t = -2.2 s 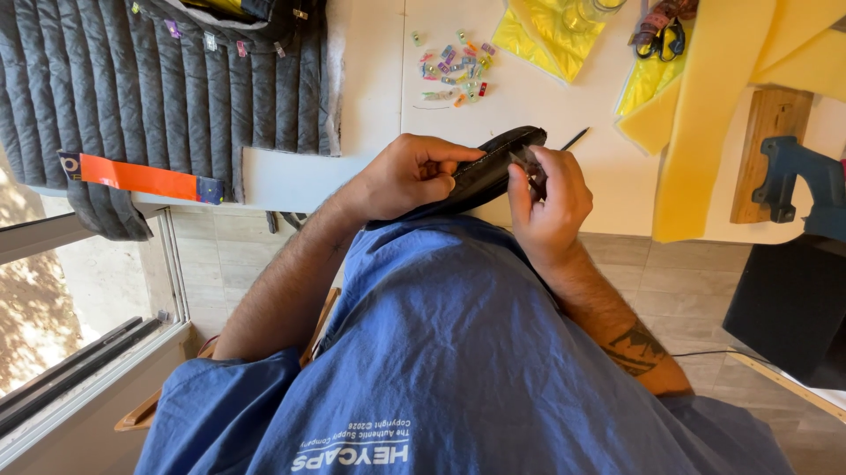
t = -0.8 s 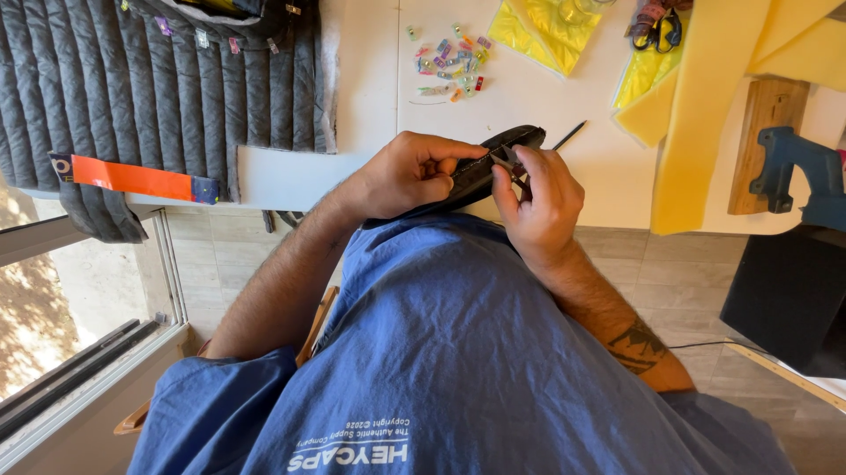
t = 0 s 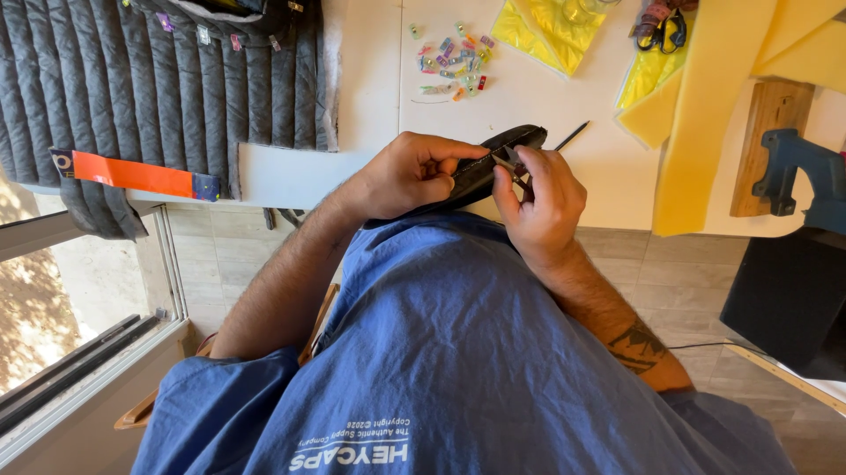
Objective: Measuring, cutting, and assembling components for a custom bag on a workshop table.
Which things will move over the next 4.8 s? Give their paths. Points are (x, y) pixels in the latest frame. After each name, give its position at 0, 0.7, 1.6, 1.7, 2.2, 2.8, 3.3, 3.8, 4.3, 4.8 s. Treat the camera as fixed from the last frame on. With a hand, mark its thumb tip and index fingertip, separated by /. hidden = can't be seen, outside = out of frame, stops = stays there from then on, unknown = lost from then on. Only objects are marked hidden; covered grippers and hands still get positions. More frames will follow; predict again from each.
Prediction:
left hand: (445, 184)/(482, 157) (446, 185)/(483, 160) (445, 188)/(486, 160) (445, 189)/(486, 161) (442, 190)/(484, 159) (443, 188)/(486, 158) (471, 180)/(485, 161) (464, 172)/(479, 159) stops

